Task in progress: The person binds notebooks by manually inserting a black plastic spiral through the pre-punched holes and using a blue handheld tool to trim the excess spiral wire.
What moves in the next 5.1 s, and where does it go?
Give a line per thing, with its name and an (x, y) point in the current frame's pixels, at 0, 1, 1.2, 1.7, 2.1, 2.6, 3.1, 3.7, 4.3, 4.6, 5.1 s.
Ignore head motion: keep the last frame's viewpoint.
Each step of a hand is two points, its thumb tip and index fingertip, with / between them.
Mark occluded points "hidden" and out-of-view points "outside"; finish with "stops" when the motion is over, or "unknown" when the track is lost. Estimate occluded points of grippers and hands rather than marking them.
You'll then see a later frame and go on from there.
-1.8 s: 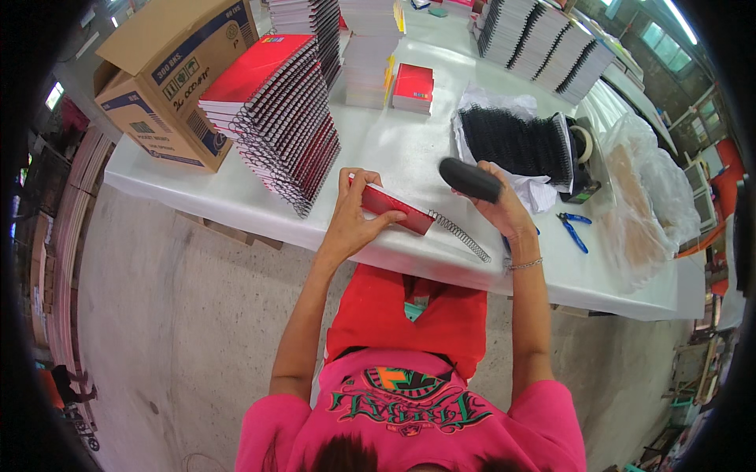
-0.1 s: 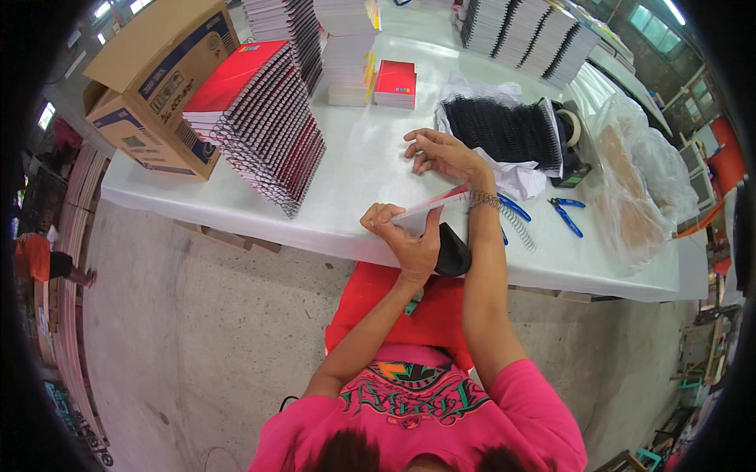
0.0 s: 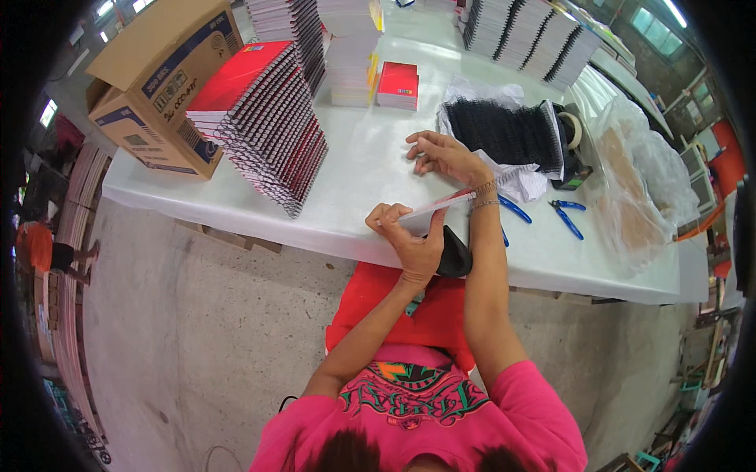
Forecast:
small red notebook: (435, 211) (418, 146) (407, 146) (408, 185) (404, 211) (405, 209) (402, 209) (406, 208) (413, 205) (411, 209) (406, 209)
black spiral coil: hidden hidden hidden hidden (462, 245) (468, 244) (472, 241) (473, 230) (474, 234) stops
black rubber pad: (454, 254) (454, 254) (450, 215) (473, 199) (446, 209) (445, 203) (450, 212) (450, 192) (455, 188) (452, 185) (456, 193)
left hand: (440, 210)/(402, 208) (427, 143)/(387, 146) (414, 142)/(371, 143) (407, 195)/(380, 157) (413, 219)/(389, 182) (412, 218)/(388, 184) (412, 217)/(387, 183) (413, 215)/(388, 181) (418, 205)/(395, 187) (415, 210)/(393, 189) (417, 218)/(378, 167)
right hand: (418, 140)/(405, 142) (466, 142)/(462, 138) (453, 230)/(454, 212) (485, 211)/(482, 204) (470, 207)/(472, 213) (452, 217)/(460, 211) (466, 216)/(472, 213) (452, 209)/(466, 206) (441, 200)/(446, 194) (449, 206)/(445, 199) (454, 226)/(464, 206)

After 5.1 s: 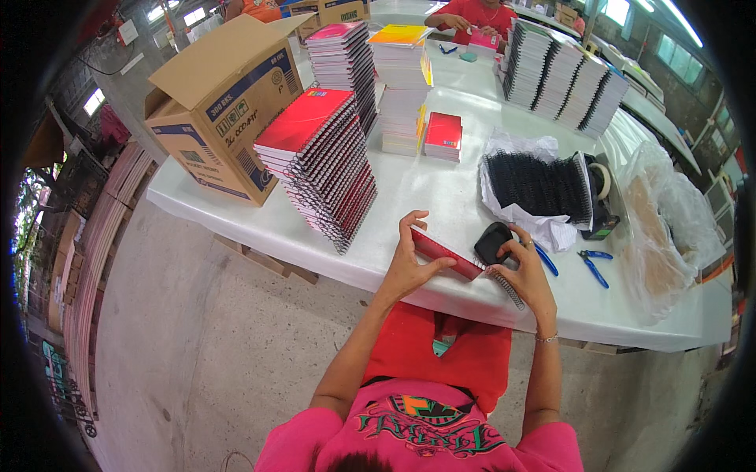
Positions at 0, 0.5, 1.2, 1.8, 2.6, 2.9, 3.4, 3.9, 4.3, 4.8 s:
black spiral coil: (508, 287) (515, 282) (509, 289) (500, 286) (494, 269) (499, 271) (491, 266) (488, 262) (469, 237) (466, 233)
black rubber pad: (493, 242) (493, 240) (498, 257) (490, 261) (480, 242) (489, 240) (476, 240) (466, 224) (475, 207) (481, 201)
left hand: (455, 264)/(423, 214) (455, 263)/(423, 212) (448, 261)/(427, 228) (442, 257)/(426, 227) (440, 249)/(436, 218) (444, 250)/(441, 225) (444, 250)/(437, 227) (443, 248)/(436, 227) (449, 245)/(436, 227) (450, 243)/(439, 227)
right hand: (488, 273)/(499, 255) (495, 270)/(501, 249) (508, 274)/(501, 267) (496, 275)/(497, 270) (489, 255)/(490, 254) (512, 244)/(501, 247) (481, 246)/(485, 246) (467, 237)/(476, 235) (467, 233)/(472, 216) (461, 226)/(468, 209)

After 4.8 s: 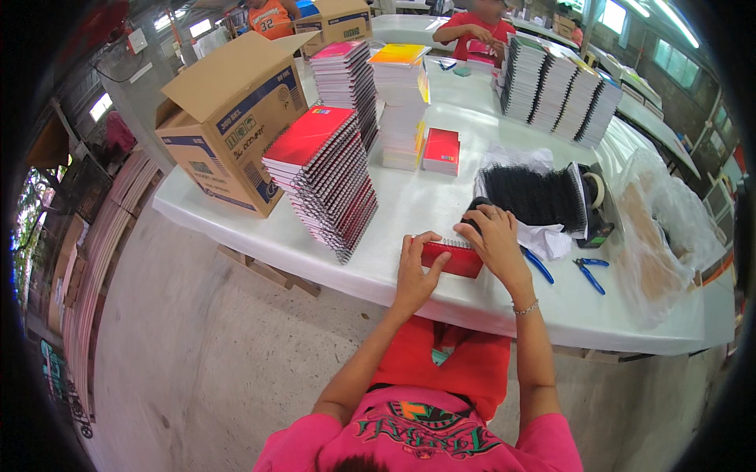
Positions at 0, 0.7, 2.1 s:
small red notebook: (452, 260) (437, 257) (441, 260)
right hand: (455, 238)/(462, 221) (448, 248)/(448, 241) (448, 249)/(451, 243)

